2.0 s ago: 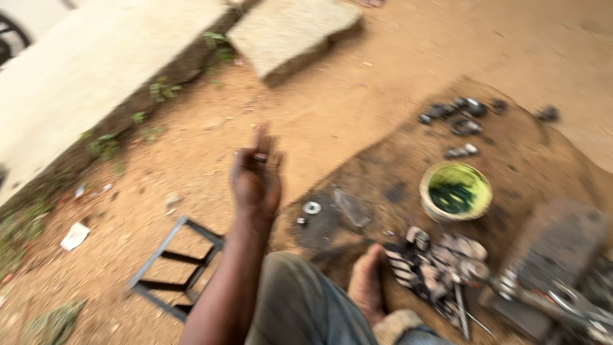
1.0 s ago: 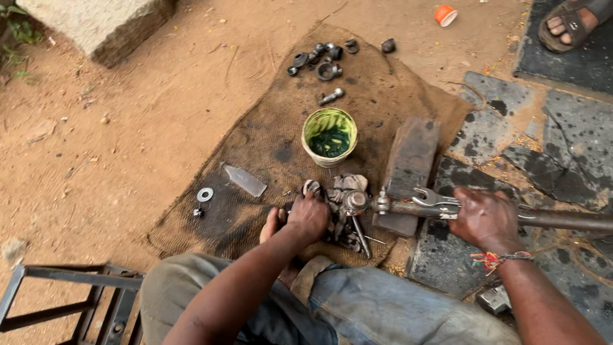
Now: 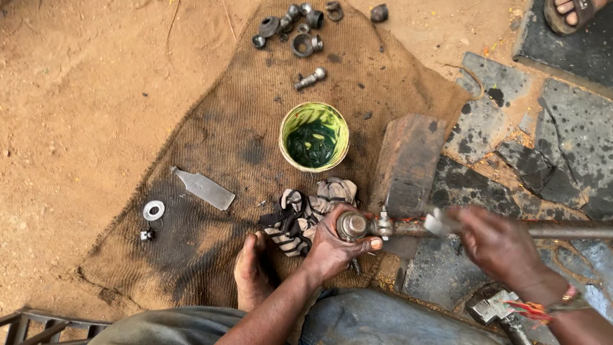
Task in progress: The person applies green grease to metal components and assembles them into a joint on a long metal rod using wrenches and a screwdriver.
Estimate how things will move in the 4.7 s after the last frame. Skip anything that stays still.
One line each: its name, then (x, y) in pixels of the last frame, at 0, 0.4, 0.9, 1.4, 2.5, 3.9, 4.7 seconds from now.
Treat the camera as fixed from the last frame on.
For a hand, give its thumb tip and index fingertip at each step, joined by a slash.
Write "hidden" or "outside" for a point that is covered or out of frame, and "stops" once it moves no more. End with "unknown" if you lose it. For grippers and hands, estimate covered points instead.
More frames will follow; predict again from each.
long metal rod with orange paint and ball joint: (469, 229) (472, 227) (570, 210) (579, 224) (477, 232) (552, 233) (434, 236)
silver double open-ended wrench: (465, 228) (440, 185) (497, 203) (490, 219) (417, 171) (485, 229) (410, 180)
left hand: (380, 243)/(364, 218) (375, 237)/(358, 211) (367, 225)/(359, 203) (354, 226)/(352, 205) (384, 241)/(378, 216) (379, 244)/(382, 218) (381, 250)/(377, 232)
right hand: (455, 219)/(457, 216) (428, 204)/(441, 193) (484, 214)/(492, 184) (491, 223)/(500, 201) (392, 194)/(393, 185) (454, 227)/(463, 234) (389, 217)/(409, 199)

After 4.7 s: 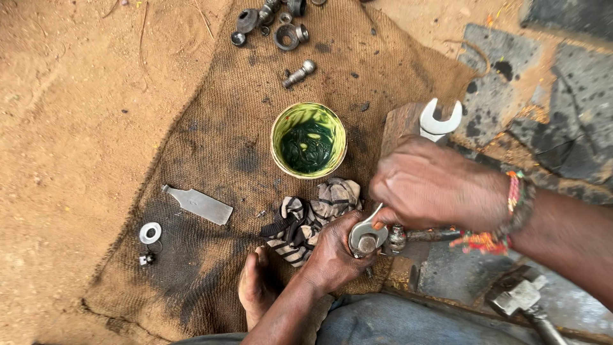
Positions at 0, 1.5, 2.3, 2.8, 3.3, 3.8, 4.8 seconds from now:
long metal rod with orange paint and ball joint: (436, 235) (525, 236) (523, 222) (536, 217) (551, 221) (564, 222) (571, 228)
silver double open-ended wrench: (402, 177) (394, 280) (357, 294) (340, 287) (312, 275) (304, 272) (523, 220)
left hand: (377, 254)/(371, 234) (372, 260)/(373, 226) (379, 260)/(371, 218) (373, 256)/(367, 218) (357, 249)/(354, 216) (363, 249)/(357, 220) (374, 232)/(359, 183)
right hand: (380, 223)/(402, 199) (388, 276)/(395, 303) (358, 291)/(354, 317) (336, 297)/(333, 296) (294, 293)/(291, 295) (282, 287)/(282, 291) (492, 209)/(488, 220)

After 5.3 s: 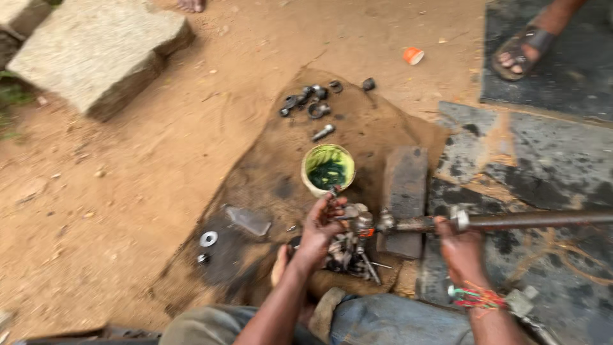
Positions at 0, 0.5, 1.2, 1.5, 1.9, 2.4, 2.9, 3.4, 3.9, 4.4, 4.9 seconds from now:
long metal rod with orange paint and ball joint: (484, 221) (568, 197) (568, 197) (568, 197) (568, 197) (568, 197) (568, 197) (568, 197) (568, 197) (568, 197) (518, 189)
silver double open-ended wrench: (457, 244) (403, 262) (435, 255) stops
black and beige striped rag: (340, 249) (340, 249) (340, 249) (340, 249) (340, 249) (340, 249) (340, 249) (340, 249) (345, 209) (347, 237) (365, 188)
left hand: (348, 225)/(340, 189) (430, 204)/(431, 177) (457, 236)/(435, 185) (410, 208)/(386, 173) (282, 228)/(293, 218) (186, 328)/(218, 294) (240, 262)/(286, 235) (321, 199)/(319, 200) (335, 205)/(326, 210) (341, 219)/(334, 208) (397, 201)/(377, 180)
right hand: (431, 221)/(436, 224) (402, 245)/(409, 236) (460, 216)/(435, 185) (472, 200)/(448, 185) (325, 197)/(307, 181) outside (371, 201)/(349, 187) (351, 238)/(349, 233) (336, 235)/(331, 232) (376, 256)/(371, 247) (458, 202)/(450, 197)

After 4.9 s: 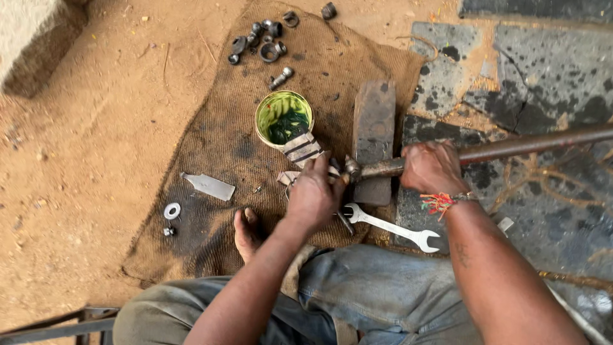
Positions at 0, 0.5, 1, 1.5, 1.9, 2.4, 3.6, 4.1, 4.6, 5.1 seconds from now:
long metal rod with orange paint and ball joint: (479, 153) (480, 157) (467, 163) (473, 166) (460, 168) (473, 163) (490, 173) (529, 160) (545, 162) (475, 172)
black and beige striped rag: (306, 165) (322, 199) (295, 208) stops
left hand: (342, 177)/(322, 153) (315, 161)/(314, 182) (327, 198)/(317, 170) (328, 179)/(330, 181) (321, 175)/(337, 191) (339, 194)/(336, 188) (354, 202)/(352, 183) (410, 209)/(404, 187) (341, 206)/(339, 182) (347, 212)/(345, 197)
right hand: (418, 168)/(411, 162) (416, 174)/(412, 168) (416, 181)/(410, 174) (422, 179)/(423, 175) (430, 194)/(422, 178) (435, 199)/(433, 176) (276, 201)/(258, 155) (262, 189)/(254, 140) (402, 144)/(395, 120) (274, 213)/(278, 164)

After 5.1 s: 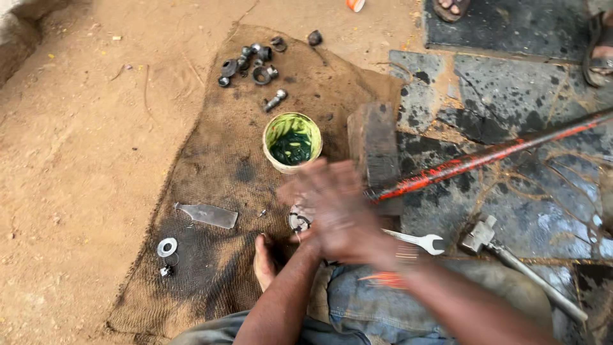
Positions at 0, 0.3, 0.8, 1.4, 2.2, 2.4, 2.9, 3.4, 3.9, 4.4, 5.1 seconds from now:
long metal rod with orange paint and ball joint: (474, 161) (480, 161) (480, 167) (497, 158) (479, 167) (475, 167) (464, 165) (469, 155) (469, 154) (442, 164) (446, 167)
left hand: (356, 216)/(351, 201) (361, 203)/(356, 184) (365, 218)/(360, 204) (372, 219)/(372, 201) (362, 217)/(355, 207) (364, 216)/(355, 206) (346, 170)/(342, 161) (359, 174)/(372, 193) (377, 198)/(363, 218) (374, 160)/(366, 193) (382, 155)/(368, 199)
right hand: (301, 222)/(300, 170) (217, 295)/(193, 244) (406, 198)/(403, 160) (322, 229)/(304, 199) (396, 198)/(393, 156) (447, 200)/(435, 170) (436, 188)/(438, 187) (431, 185)/(438, 184) (433, 183)/(434, 181) (415, 171)/(404, 164) (419, 184)/(406, 171)

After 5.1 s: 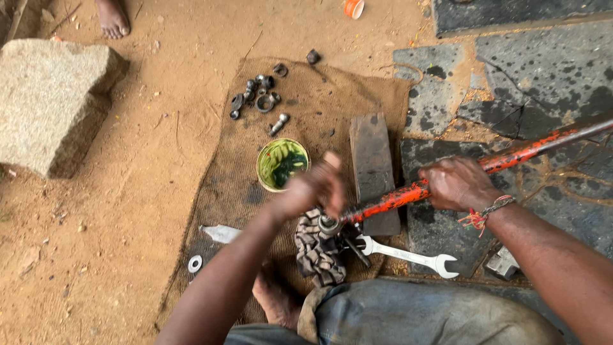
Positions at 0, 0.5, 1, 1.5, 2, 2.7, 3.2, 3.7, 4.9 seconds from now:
long metal rod with orange paint and ball joint: (474, 170) (468, 172) (455, 176) (443, 178) (447, 179) (468, 168) (564, 140) (504, 157) (417, 190)
black and beige striped rag: (319, 249) (319, 249) (319, 249) (319, 249) (319, 249) (319, 249) (319, 249) (319, 249) (218, 246)
left hand: (347, 174)/(342, 217) (288, 182)/(306, 187) (343, 215)/(333, 213) (332, 225)/(328, 199) (338, 224)/(330, 197) (340, 234)/(330, 210) (331, 221)/(325, 199) (340, 220)/(328, 190) (239, 245)/(237, 220)
right hand: (439, 191)/(425, 176) (439, 178)/(423, 170) (438, 191)/(433, 177) (445, 174)/(443, 169) (446, 200)/(445, 185) (439, 188)/(433, 171) (443, 189)/(435, 178) (437, 186)/(431, 173) (360, 245)/(362, 212)

